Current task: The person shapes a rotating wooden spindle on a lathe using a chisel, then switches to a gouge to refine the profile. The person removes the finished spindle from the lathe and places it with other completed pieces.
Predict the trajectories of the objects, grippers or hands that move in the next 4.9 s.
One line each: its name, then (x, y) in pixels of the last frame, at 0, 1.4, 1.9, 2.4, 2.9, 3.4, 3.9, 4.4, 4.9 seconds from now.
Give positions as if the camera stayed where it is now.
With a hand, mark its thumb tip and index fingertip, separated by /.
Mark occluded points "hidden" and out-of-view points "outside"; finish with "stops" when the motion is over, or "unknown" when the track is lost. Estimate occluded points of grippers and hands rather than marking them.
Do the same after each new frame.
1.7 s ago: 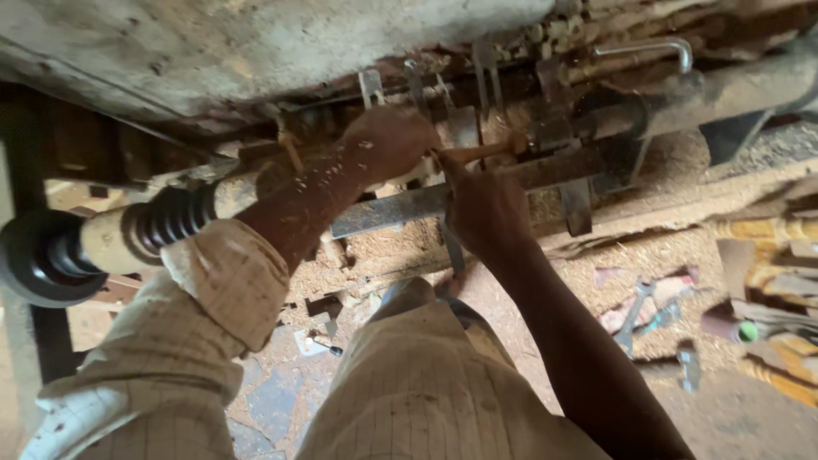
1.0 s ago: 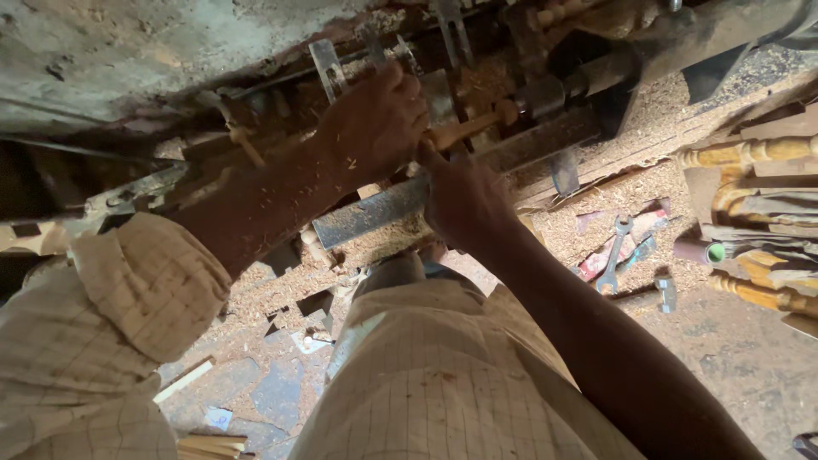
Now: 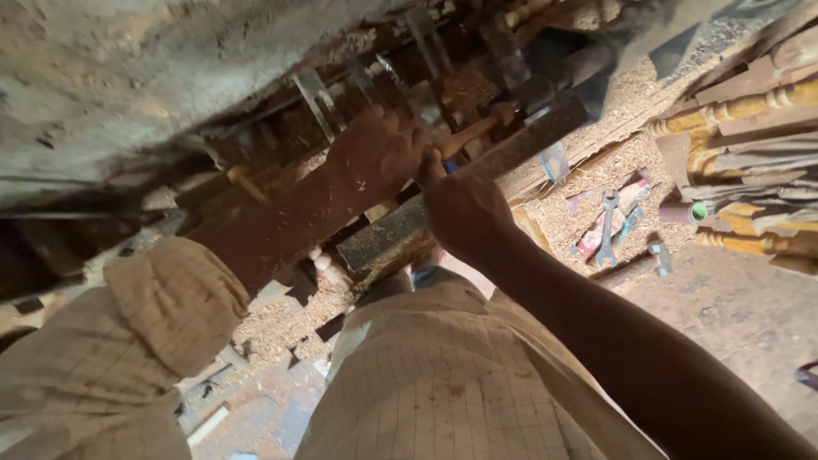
flat metal chisel: hidden (428, 158) (420, 175) (427, 164) (424, 167) (414, 188) (422, 181) (417, 170) (414, 155)
left hand: (400, 177)/(405, 136) (404, 151)/(419, 139) (392, 153)/(404, 152) (406, 166)/(401, 156) (406, 171)/(389, 163) (381, 162)/(379, 163) (380, 171)/(387, 160) (386, 163)/(399, 154) (391, 160)/(409, 116)
right hand: (438, 191)/(432, 143) (436, 199)/(418, 156) (422, 199)/(421, 179) (445, 206)/(418, 154) (442, 187)/(412, 155) (414, 211)/(404, 190) (424, 214)/(404, 169) (442, 206)/(424, 162) (426, 196)/(402, 153)

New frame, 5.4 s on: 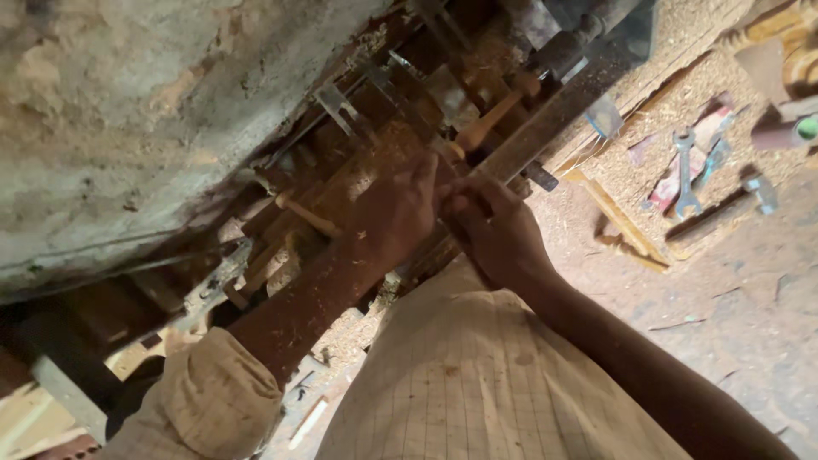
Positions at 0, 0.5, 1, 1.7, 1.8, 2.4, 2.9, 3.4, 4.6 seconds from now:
flat metal chisel: (454, 204) (447, 209) (460, 132) (457, 156) (457, 154) (481, 124) (499, 91) (476, 136) hidden
left hand: (439, 190)/(424, 165) (450, 169)/(434, 173) (459, 153)/(457, 88) (441, 148)/(444, 143) (433, 149)/(438, 145) (445, 104)/(445, 103) (468, 80)/(480, 73) (436, 126)/(445, 133) (490, 81)/(470, 76)
right hand: (456, 207)/(454, 191) (462, 211)/(477, 210) (478, 189)/(487, 160) (476, 182)/(463, 167) (476, 174)/(459, 159) (483, 138)/(503, 152) (503, 103)/(504, 95) (509, 156)/(494, 153) (510, 84)/(520, 82)

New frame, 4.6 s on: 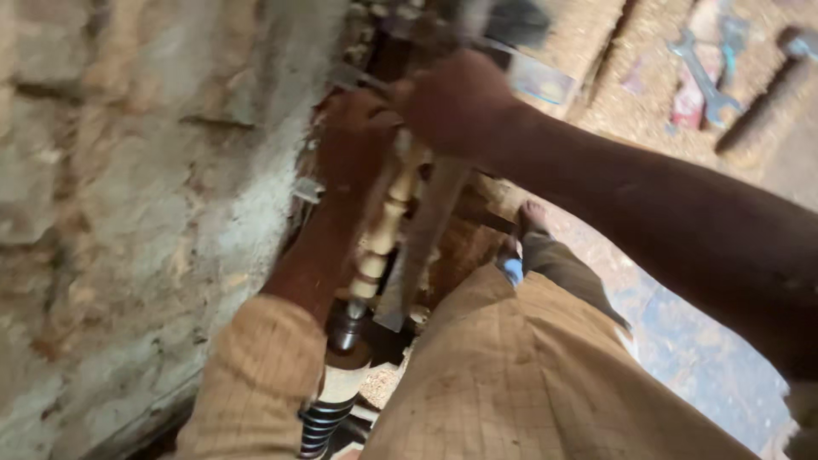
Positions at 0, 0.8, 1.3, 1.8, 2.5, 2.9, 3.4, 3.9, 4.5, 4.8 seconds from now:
pink sandpaper strip: hidden (360, 138) (317, 122) (353, 132) (351, 130) (347, 139) (426, 128) (347, 127) (415, 126) (394, 98)
left hand: (412, 121)/(398, 123) (401, 141)/(395, 140) (386, 140)/(379, 142) (393, 139)/(379, 132) (437, 316)/(438, 299) (367, 158)/(338, 150) (398, 175)/(404, 161) (391, 161)/(389, 171) (386, 196)/(382, 197) (402, 159)/(390, 165)
right hand: (419, 122)/(429, 115) (483, 115)/(395, 148) (482, 75)/(405, 93) (452, 63)/(406, 111) (463, 82)/(397, 122) (460, 87)/(397, 130) (444, 89)/(393, 120) (469, 107)/(397, 144) (423, 159)/(410, 165) (427, 157)/(419, 165)

